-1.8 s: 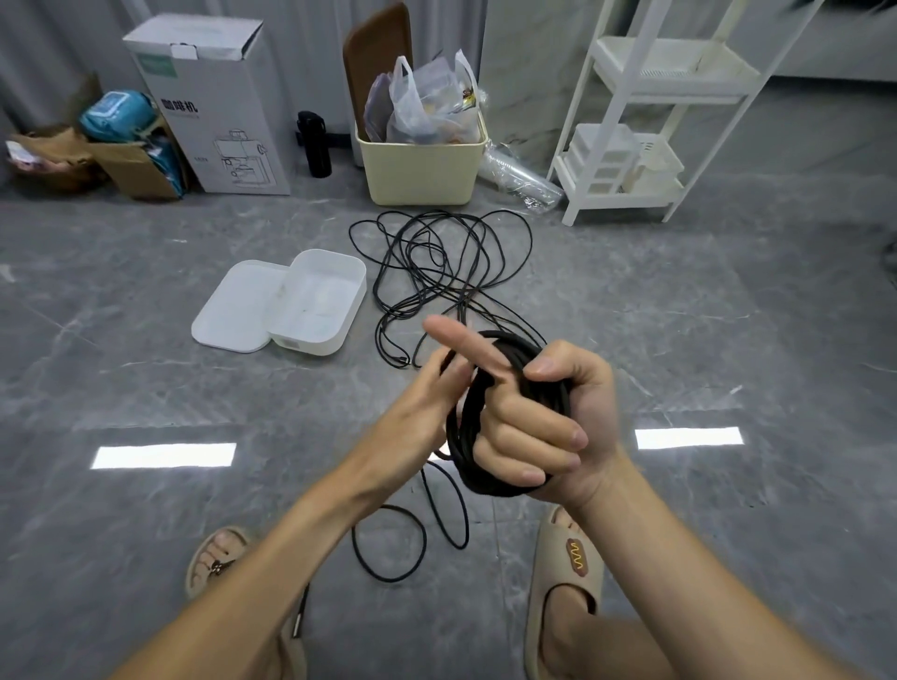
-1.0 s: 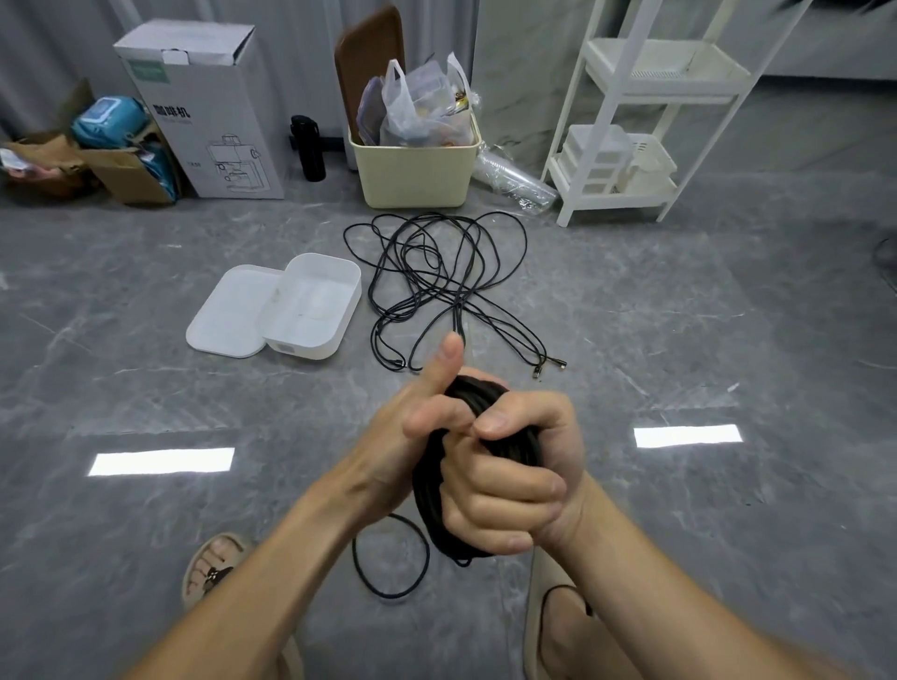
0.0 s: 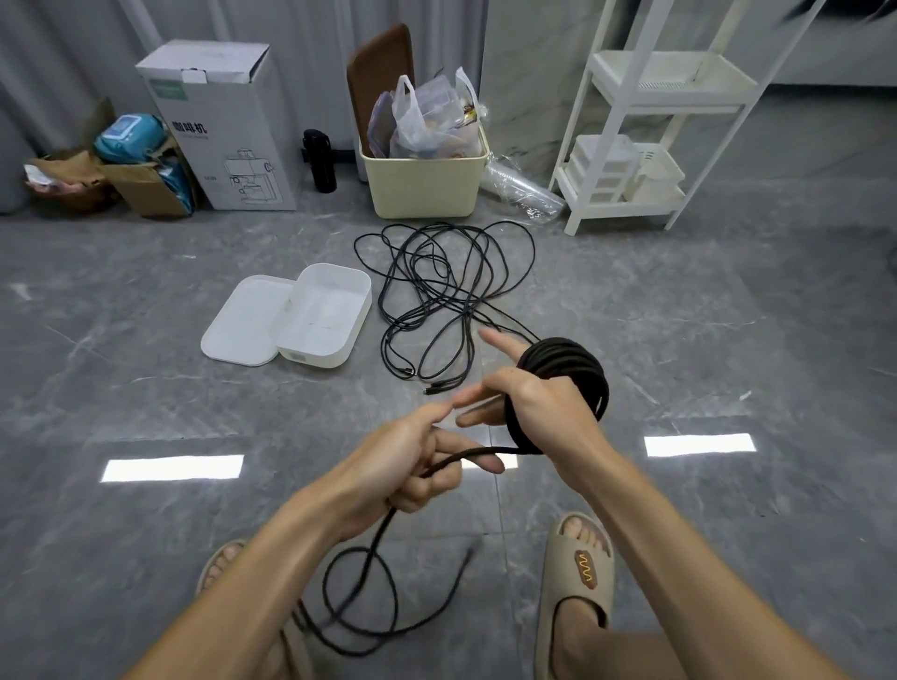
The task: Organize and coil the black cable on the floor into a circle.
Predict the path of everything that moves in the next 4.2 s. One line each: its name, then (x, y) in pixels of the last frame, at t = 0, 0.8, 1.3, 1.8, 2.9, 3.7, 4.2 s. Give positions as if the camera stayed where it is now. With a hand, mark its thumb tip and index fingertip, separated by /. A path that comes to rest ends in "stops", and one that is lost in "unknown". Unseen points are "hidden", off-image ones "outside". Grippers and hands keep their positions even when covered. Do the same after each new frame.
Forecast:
black coiled cable: (561, 386) (462, 457) (467, 471) (530, 394) (473, 492) (518, 433) (533, 406)
left hand: (456, 393)/(502, 468) (443, 341)/(396, 413) unknown
right hand: (492, 384)/(470, 338) (417, 378)/(360, 526) (432, 416)/(374, 362) (522, 330)/(527, 283) (408, 425)/(402, 572) (490, 371)/(419, 336) (535, 329)/(489, 297)

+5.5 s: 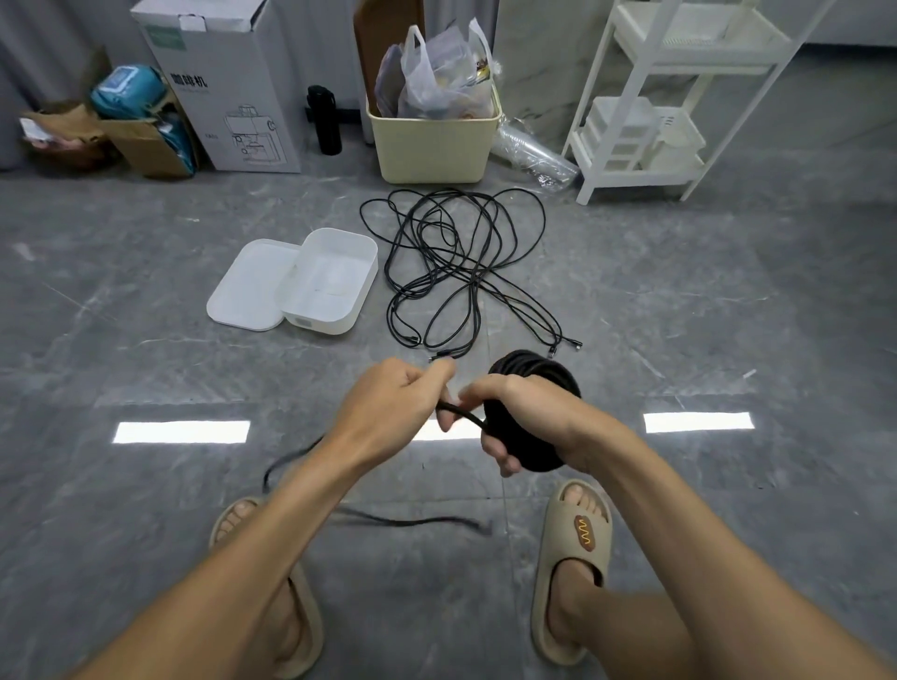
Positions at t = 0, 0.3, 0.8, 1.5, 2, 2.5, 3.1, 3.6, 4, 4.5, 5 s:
black coiled cable: (533, 409) (497, 436) (502, 423) (548, 358) (545, 380) (499, 430) (515, 426) (510, 427) (503, 436) (488, 458) (481, 437)
left hand: (453, 361)/(447, 429) (454, 325)/(406, 388) (444, 330)/(505, 366) (444, 344)/(518, 411) (481, 407)/(492, 452) (474, 383)/(451, 393) (442, 328)/(508, 384) (469, 337)/(530, 364) (495, 345)/(537, 376) (456, 419)/(526, 392) (459, 401)/(509, 361)
right hand: (461, 391)/(455, 437) (433, 371)/(422, 505) (479, 359)/(391, 337) (550, 289)/(540, 247) (475, 395)/(459, 411) (444, 354)/(455, 483) (485, 329)/(475, 454) (472, 362)/(445, 446) (460, 340)/(454, 467) (434, 373)/(454, 492) (471, 314)/(467, 448)

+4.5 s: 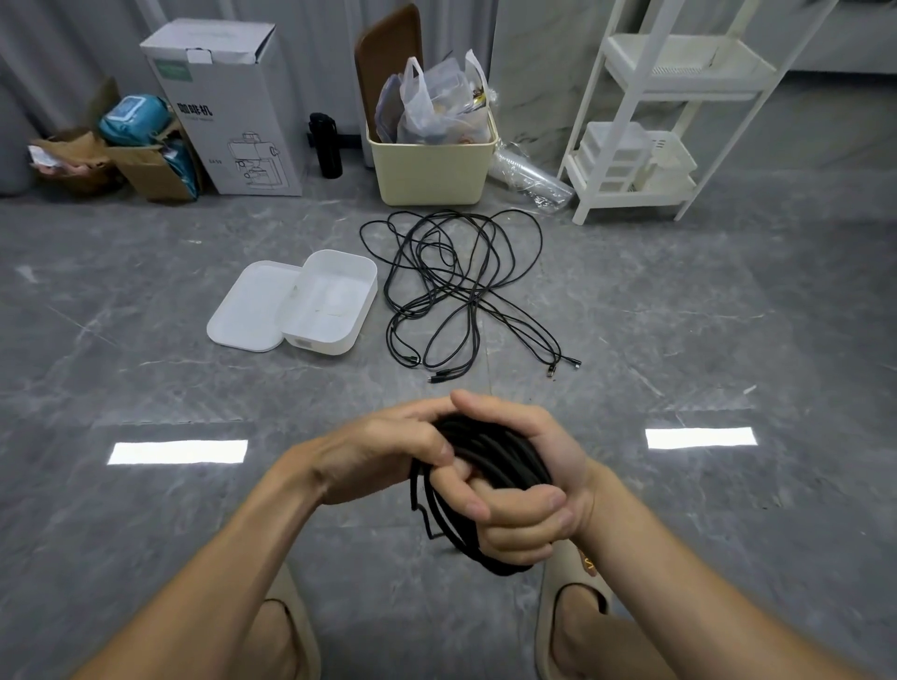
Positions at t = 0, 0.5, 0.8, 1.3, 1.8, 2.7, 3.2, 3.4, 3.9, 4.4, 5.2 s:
black coiled cable: (488, 488) (481, 466) (468, 430) (472, 403) (466, 409) (473, 420) (476, 412) (473, 414) (485, 402) (482, 402) (530, 380)
left hand: (456, 448)/(525, 420) (459, 429)/(508, 388) (455, 378)/(475, 357) (452, 358)/(463, 348) (457, 381)/(472, 381) (431, 358)/(450, 352) (456, 405)/(460, 361) (445, 412)/(441, 336) (473, 401)/(461, 388) (460, 398)/(446, 414) (354, 336)/(356, 354)
right hand: (433, 402)/(454, 525) (469, 343)/(467, 479) (518, 309)/(466, 410) (460, 381)/(454, 379) (460, 399)/(492, 416) (469, 412)/(462, 404) (463, 401)/(458, 374) (462, 406)/(496, 397) (488, 401)/(525, 388) (474, 406)/(494, 403) (528, 375)/(560, 377)

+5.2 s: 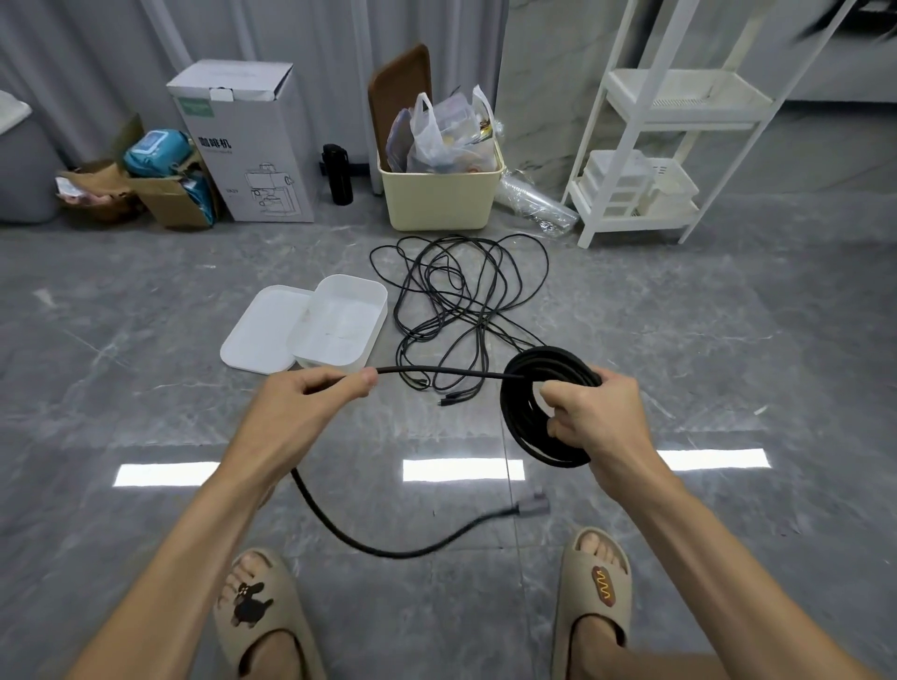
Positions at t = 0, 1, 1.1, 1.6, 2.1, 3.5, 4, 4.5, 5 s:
black coiled cable: (547, 407) (483, 443) (484, 441) (490, 459) (479, 465) (485, 435) (491, 429) (492, 435) (485, 440)
left hand: (375, 364)/(376, 382) (478, 436)/(483, 409) (481, 430)/(487, 400) (498, 442)/(497, 431) (475, 373)/(460, 438) (408, 340)/(467, 376) (421, 352)/(458, 352) (488, 435)/(500, 390) (483, 442)/(462, 380)
right hand: (544, 401)/(577, 404) (488, 445)/(477, 438) (488, 439)/(475, 435) (483, 467)/(486, 467) (457, 444)/(457, 443) (495, 369)/(480, 400) (519, 354)/(512, 398) (511, 357)/(509, 405) (475, 387)/(479, 413)

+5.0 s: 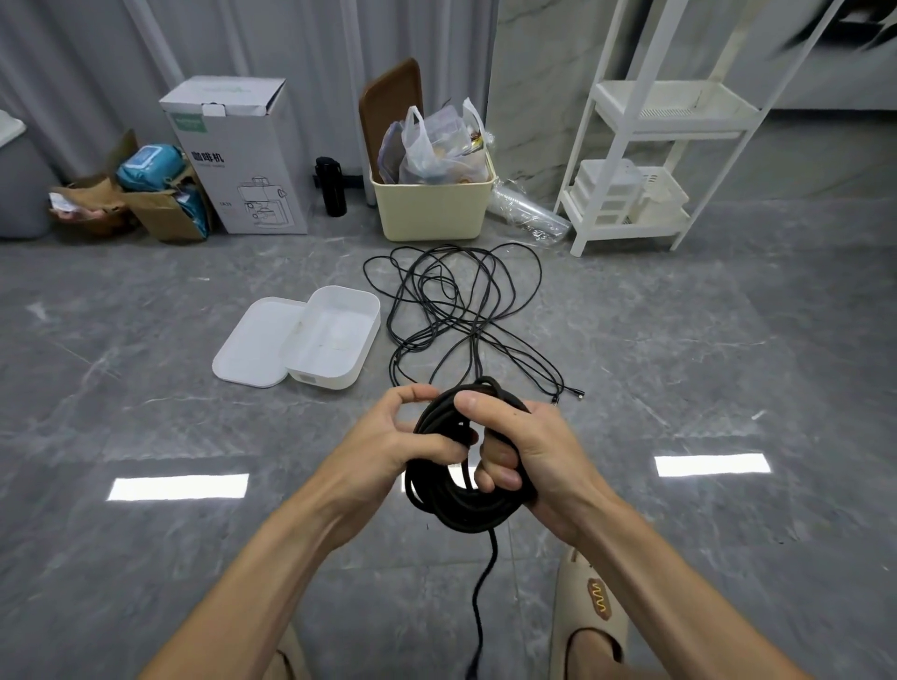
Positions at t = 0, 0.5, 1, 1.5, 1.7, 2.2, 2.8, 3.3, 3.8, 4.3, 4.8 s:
black coiled cable: (468, 456) (489, 438) (485, 446) (484, 456) (481, 461) (500, 447) (529, 428) (508, 429) (497, 433) (476, 452) (477, 491)
left hand: (466, 457)/(447, 394) (474, 456)/(476, 431) (479, 456)/(502, 465) (468, 440)/(463, 466) (466, 432)/(435, 463) (419, 394)/(448, 409) (388, 390)/(364, 427) (444, 450)/(447, 426) (474, 446)/(474, 389) (469, 438)/(482, 396) (481, 472)/(495, 437)
right hand: (456, 402)/(461, 428) (477, 385)/(508, 419) (473, 383)/(506, 428) (488, 364)/(490, 432) (485, 370)/(502, 433) (515, 364)/(530, 419) (557, 350)/(561, 401) (512, 362)/(507, 412) (497, 365)/(512, 416) (473, 416)/(492, 447) (474, 480)/(474, 494)

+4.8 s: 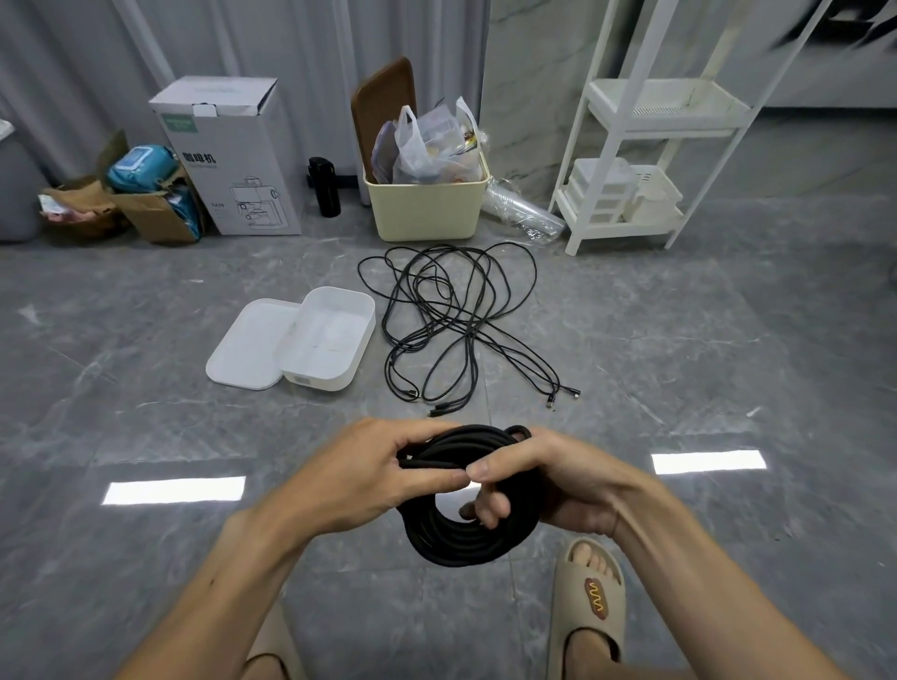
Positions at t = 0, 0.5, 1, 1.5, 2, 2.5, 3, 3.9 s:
black coiled cable: (469, 494) (486, 446) (468, 448) (459, 450) (465, 459) (468, 440) (459, 446) (468, 447)
left hand: (474, 474)/(488, 439) (410, 408)/(409, 412) (407, 381)/(418, 411) (416, 377)/(443, 400) (426, 382)/(458, 410) (423, 375)/(454, 394) (454, 456)/(440, 413) (465, 452)/(464, 433)
right hand: (467, 483)/(467, 496) (485, 438)/(476, 441) (470, 423)/(470, 431) (459, 442)/(442, 427) (457, 411)/(486, 425) (464, 388)/(501, 411) (453, 393)/(463, 413) (450, 427)/(468, 449)

